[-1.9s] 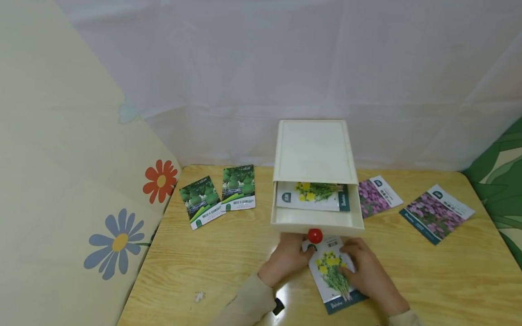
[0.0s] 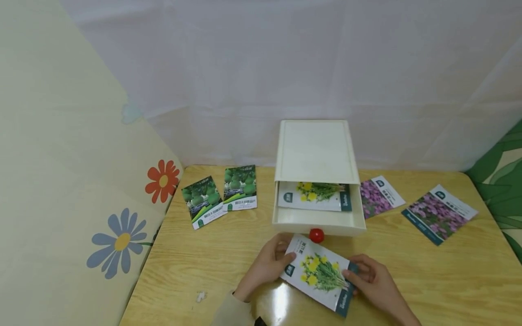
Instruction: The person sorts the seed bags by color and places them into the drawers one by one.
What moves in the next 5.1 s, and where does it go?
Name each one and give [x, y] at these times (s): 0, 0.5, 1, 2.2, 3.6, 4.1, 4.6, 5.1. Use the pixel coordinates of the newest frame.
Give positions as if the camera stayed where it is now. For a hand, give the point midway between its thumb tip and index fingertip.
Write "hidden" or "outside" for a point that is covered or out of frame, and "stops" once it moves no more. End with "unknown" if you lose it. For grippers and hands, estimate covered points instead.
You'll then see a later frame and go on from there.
yellow dandelion seed bag: [321, 275] [317, 270] [318, 273] [318, 278] [321, 281] [322, 275] [325, 267] [325, 253]
left hand: [286, 246] [283, 251] [279, 259] [274, 260] [273, 261] [273, 256] stops
right hand: [335, 265] [335, 269] [339, 270] [342, 269] [352, 273] [355, 270] [356, 259] [357, 246]

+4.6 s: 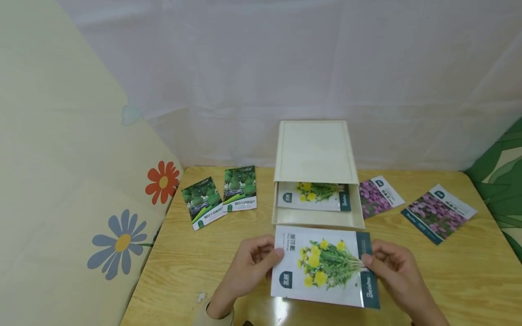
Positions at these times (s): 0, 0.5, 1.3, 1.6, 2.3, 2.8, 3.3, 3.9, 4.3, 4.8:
yellow dandelion seed bag: [324, 266] [324, 253] [321, 225] [320, 223] [321, 213] [319, 207] [318, 200] [317, 195] stops
left hand: [275, 252] [274, 252] [273, 234] [273, 231] [274, 228] [270, 223] [268, 216] [268, 206] stops
right hand: [355, 258] [356, 246] [354, 238] [353, 242] [353, 230] [352, 227] [351, 217] [347, 207] [347, 202] [347, 202]

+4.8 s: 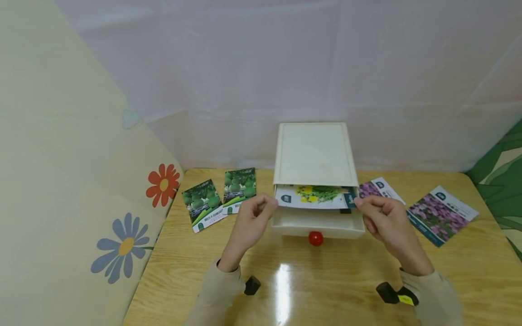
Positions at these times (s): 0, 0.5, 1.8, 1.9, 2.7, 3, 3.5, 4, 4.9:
left hand: [268, 206] [267, 206] [263, 210] [263, 210] [261, 192] [262, 181] [267, 173] stops
right hand: [347, 204] [347, 204] [355, 215] [356, 216] [348, 230] [337, 236] [312, 242] [303, 242] [303, 235]

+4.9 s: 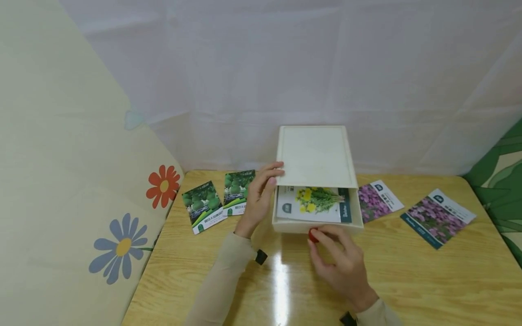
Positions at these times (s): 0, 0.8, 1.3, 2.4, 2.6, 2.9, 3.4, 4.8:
white drawer with red knob: [316, 215] [317, 210] [317, 207] [317, 202] [316, 201] stops
right hand: [303, 236] [302, 228] [302, 225] [302, 215] [302, 214] [301, 211] [301, 208] [301, 204]

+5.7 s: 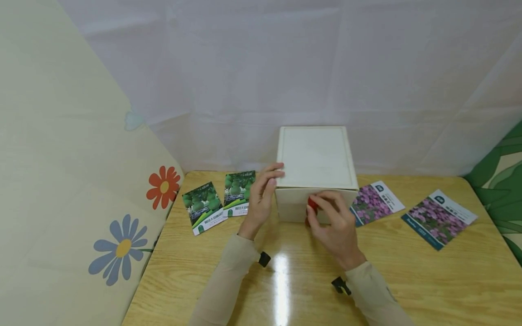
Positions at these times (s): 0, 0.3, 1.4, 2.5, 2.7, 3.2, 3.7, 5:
white drawer with red knob: [302, 209] [302, 209] [302, 209] [302, 209] [302, 209] [302, 209] [315, 211] [315, 212]
right hand: [301, 203] [301, 203] [301, 200] [308, 206] [311, 211] [307, 217] stops

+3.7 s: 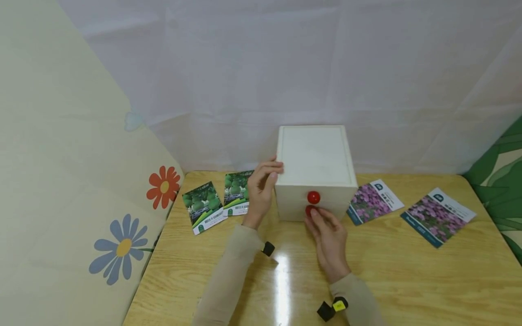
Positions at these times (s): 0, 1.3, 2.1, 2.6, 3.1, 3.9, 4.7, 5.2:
right hand: [306, 211] [306, 212] [305, 213] [305, 216] [306, 218] [306, 224] [307, 230] [308, 234]

